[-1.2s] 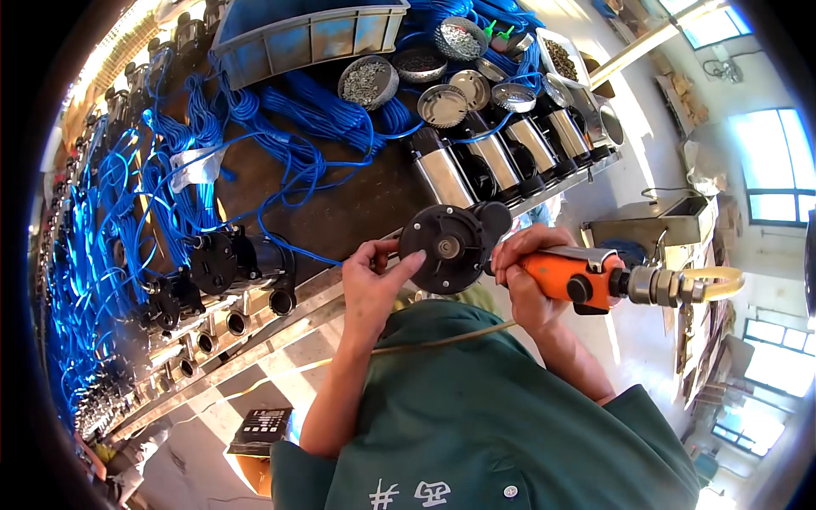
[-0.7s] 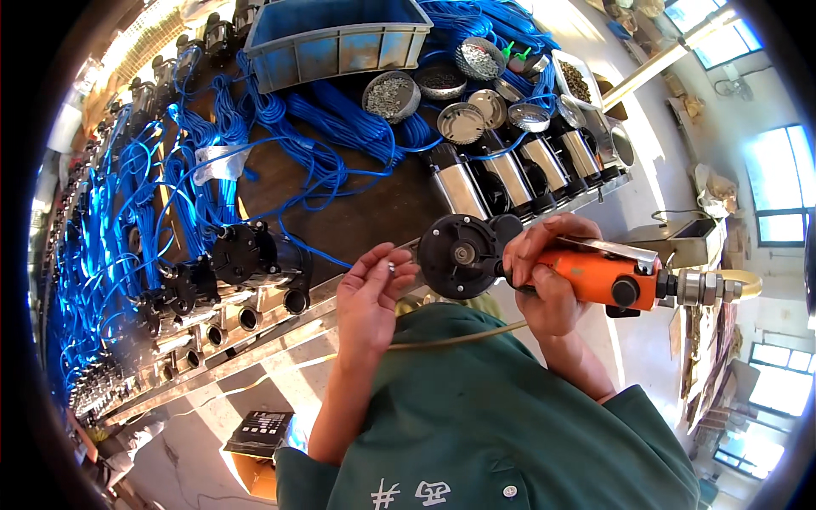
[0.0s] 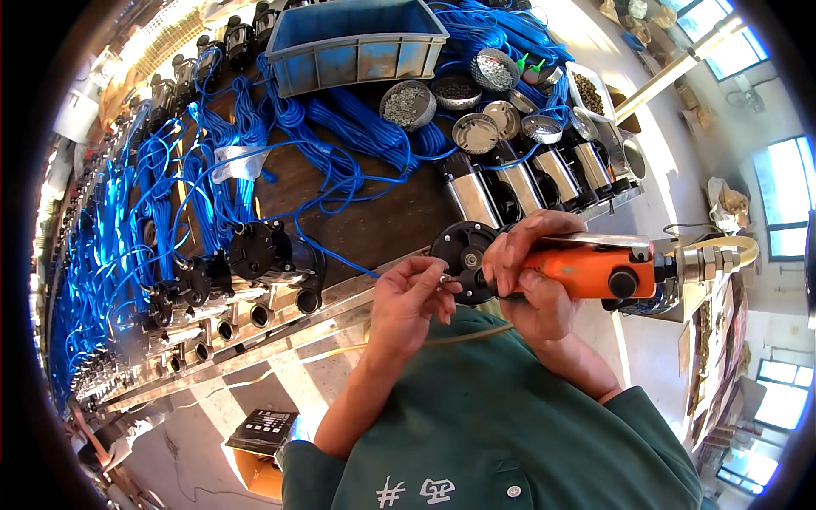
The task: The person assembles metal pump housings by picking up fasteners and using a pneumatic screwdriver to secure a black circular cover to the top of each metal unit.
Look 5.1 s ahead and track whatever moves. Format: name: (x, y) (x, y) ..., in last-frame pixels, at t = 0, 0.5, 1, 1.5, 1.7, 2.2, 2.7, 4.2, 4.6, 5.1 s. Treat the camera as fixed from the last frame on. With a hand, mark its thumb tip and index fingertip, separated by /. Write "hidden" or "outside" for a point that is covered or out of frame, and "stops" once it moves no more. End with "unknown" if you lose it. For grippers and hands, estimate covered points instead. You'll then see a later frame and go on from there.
orange pneumatic screwdriver: (594, 272) (539, 257) (509, 271) (583, 258) (613, 253) (615, 247) (580, 237) (632, 196) (622, 196) (636, 216)
round slotted steel cover: (476, 133) (476, 133) (476, 133) (476, 133) (476, 133) (476, 133) (476, 133) (476, 257) stops
small silver nut: (444, 278) (414, 270) (426, 267) (440, 264) (451, 261) hidden hidden hidden hidden hidden
left hand: (434, 264)/(443, 263) (393, 269)/(396, 251) (393, 254)/(404, 257) (427, 260)/(439, 262) (442, 253)/(455, 261) (496, 286)/(475, 207) (487, 290)/(463, 218) (465, 283)/(423, 243) (496, 290)/(440, 234) (440, 169)/(426, 155)
right hand: (523, 274)/(534, 223) (476, 257)/(483, 219) (447, 266)/(445, 247) (509, 255)/(530, 206) (556, 254)/(569, 197) (565, 235)/(580, 199) (526, 233)/(533, 207) (595, 195)/(600, 165) (587, 199)/(587, 167) (600, 212)/(609, 185)

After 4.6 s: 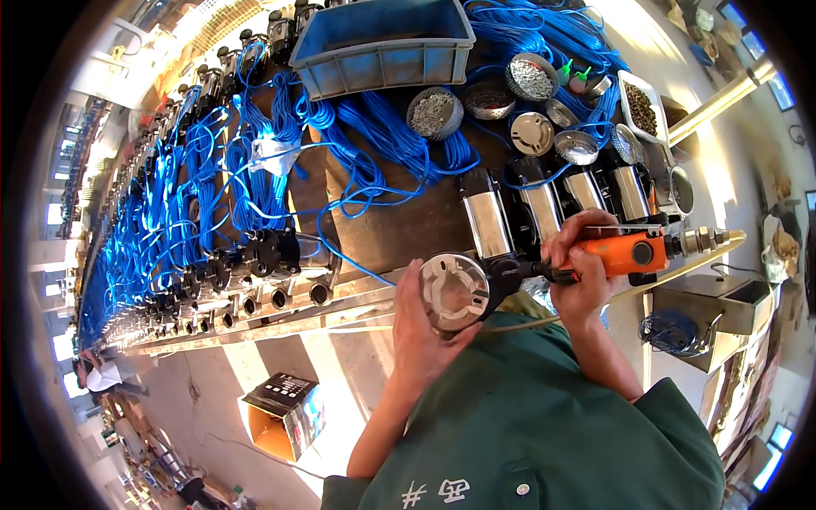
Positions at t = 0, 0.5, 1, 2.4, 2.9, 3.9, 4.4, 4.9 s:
orange pneumatic screwdriver: (620, 254) (637, 279) (641, 309) (630, 311) (649, 292) (714, 295) (660, 285) (552, 256)
small silver screw: hidden hidden hidden hidden hidden (503, 201) (472, 254) hidden
left hand: (473, 323)/(417, 264) (434, 195)/(423, 178) (424, 121)/(428, 114) (524, 76)/(522, 74) (518, 56)/(517, 58) (490, 199)/(492, 199) (459, 247)/(456, 246) (449, 304)/(410, 248)
right hand: (576, 251)/(584, 213) (593, 266)/(612, 235) (611, 296)/(627, 276) (604, 300)/(616, 283) (620, 279)/(635, 260) (677, 271)/(701, 237) (599, 267)/(629, 221) (483, 252)/(493, 211)

